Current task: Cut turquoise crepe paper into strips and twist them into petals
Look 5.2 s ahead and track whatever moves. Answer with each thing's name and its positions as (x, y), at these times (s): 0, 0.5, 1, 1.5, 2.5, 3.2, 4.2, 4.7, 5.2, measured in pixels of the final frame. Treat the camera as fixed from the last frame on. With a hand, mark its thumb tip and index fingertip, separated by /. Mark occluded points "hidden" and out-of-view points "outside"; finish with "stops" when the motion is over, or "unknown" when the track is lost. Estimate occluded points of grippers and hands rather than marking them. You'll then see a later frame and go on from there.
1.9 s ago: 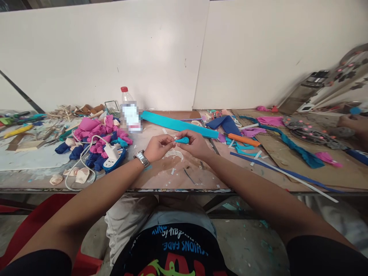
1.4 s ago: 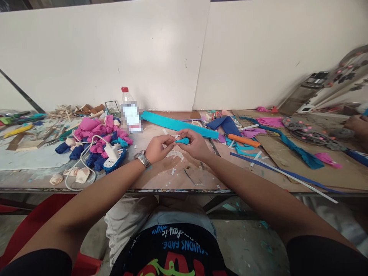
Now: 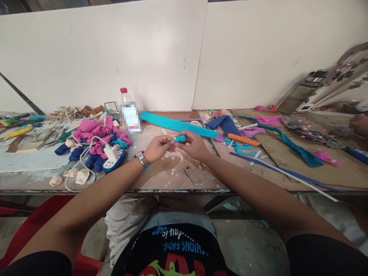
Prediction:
small twisted turquoise paper petal: (181, 139) (182, 140) (183, 140) (182, 141) (182, 141) (181, 139) (113, 132) (103, 143) (103, 143)
left hand: (177, 141)/(175, 145) (179, 144)/(176, 148) (179, 144)/(176, 150) (178, 144)/(174, 149) (177, 144)/(175, 147) (176, 143)/(175, 146) (181, 154)/(177, 158) unknown
right hand: (175, 144)/(176, 138) (175, 144)/(177, 142) (175, 143)/(176, 141) (175, 144)/(176, 141) (175, 145)/(177, 141) (175, 145)/(176, 142) (118, 138)/(124, 137) (117, 144)/(121, 143) (123, 132)/(124, 131)

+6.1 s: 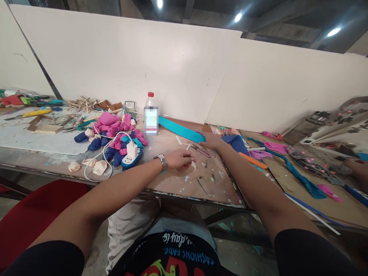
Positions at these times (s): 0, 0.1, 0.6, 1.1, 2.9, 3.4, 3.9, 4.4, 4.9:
folded turquoise crepe paper sheet: (189, 136) (189, 136) (189, 138) (185, 146) (188, 149) (193, 148) (196, 149) (184, 165) (182, 164)
pink-handled scissors: (201, 150) (201, 150) (200, 149) (198, 147) (199, 146) (207, 142) (217, 138) (198, 158) (207, 151)
left hand: (196, 160)/(195, 163) (196, 160)/(195, 162) (185, 138)/(186, 144) (184, 143)/(181, 146) (189, 149)/(188, 143) (188, 146)/(186, 144) (185, 139)/(186, 146) (187, 143)/(186, 150) (183, 143)/(184, 134)

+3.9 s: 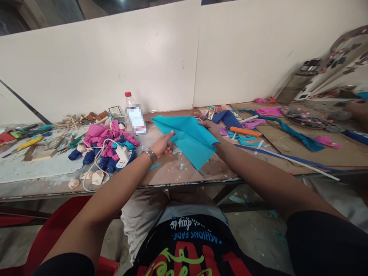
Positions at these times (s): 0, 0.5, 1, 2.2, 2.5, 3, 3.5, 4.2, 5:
folded turquoise crepe paper sheet: (186, 136) (179, 155) (174, 154) (179, 157) (180, 159) (177, 147) (178, 141) (178, 140) (175, 137)
pink-handled scissors: (202, 120) (187, 144) (197, 136) (195, 130) (199, 125) (193, 131) (196, 127) (196, 126) (187, 134)
left hand: (173, 130)/(178, 136) (176, 133)/(178, 140) (170, 134)/(171, 125) (176, 139)/(169, 127) (179, 143)/(173, 124) (171, 137)/(164, 126) (170, 136)/(164, 125) (171, 138)/(162, 125) (172, 135)/(169, 127)
right hand: (197, 120)/(191, 115) (185, 159)/(171, 142) (189, 125)/(191, 126) (184, 131)/(185, 128) (186, 129)/(188, 124) (182, 134)/(184, 130) (189, 134)/(189, 129) (191, 131)/(191, 131) (184, 131)/(181, 133)

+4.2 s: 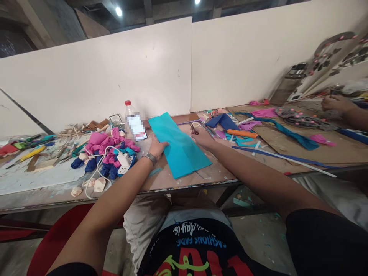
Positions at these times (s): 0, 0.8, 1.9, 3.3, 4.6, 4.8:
pink-handled scissors: (194, 130) (186, 138) (203, 181) (199, 174) stops
left hand: (170, 142)/(161, 130) (171, 139)/(168, 131) stops
right hand: (189, 135)/(189, 135) (182, 135)/(180, 137) (199, 172)/(195, 181) (194, 167)/(193, 174) stops

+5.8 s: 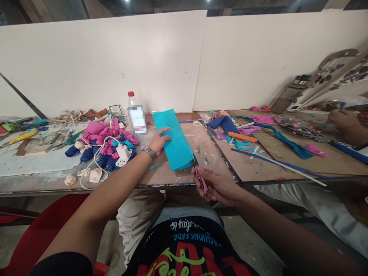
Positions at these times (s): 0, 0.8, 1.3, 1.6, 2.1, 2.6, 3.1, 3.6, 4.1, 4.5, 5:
pink-handled scissors: (199, 176) (199, 175) (200, 177) (199, 174) (200, 172) (199, 173) (199, 172) (201, 168) (201, 163) (197, 160) (195, 169)
right hand: (197, 168)/(192, 173) (196, 168)/(193, 173) (196, 168)/(193, 173) (195, 164)/(191, 170) (196, 165)/(191, 170) (196, 166)/(191, 171) (196, 166)/(191, 172) (198, 162)/(193, 169) (195, 163)/(196, 166) (193, 159)/(192, 165) (193, 160)/(191, 171)

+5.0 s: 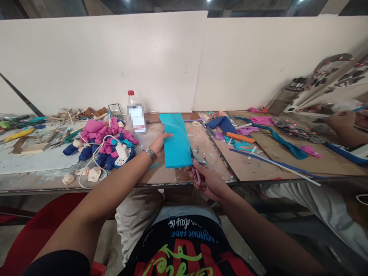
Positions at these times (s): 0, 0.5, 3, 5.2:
folded turquoise crepe paper sheet: (177, 140) (177, 141) hidden (182, 147)
pink-handled scissors: (194, 168) (193, 169) (200, 172) (198, 174)
left hand: (175, 135)/(177, 130) (175, 138)/(181, 136) unknown
right hand: (193, 160)/(190, 170) (192, 160)/(192, 172) (199, 162)/(202, 177) (197, 163)/(200, 179)

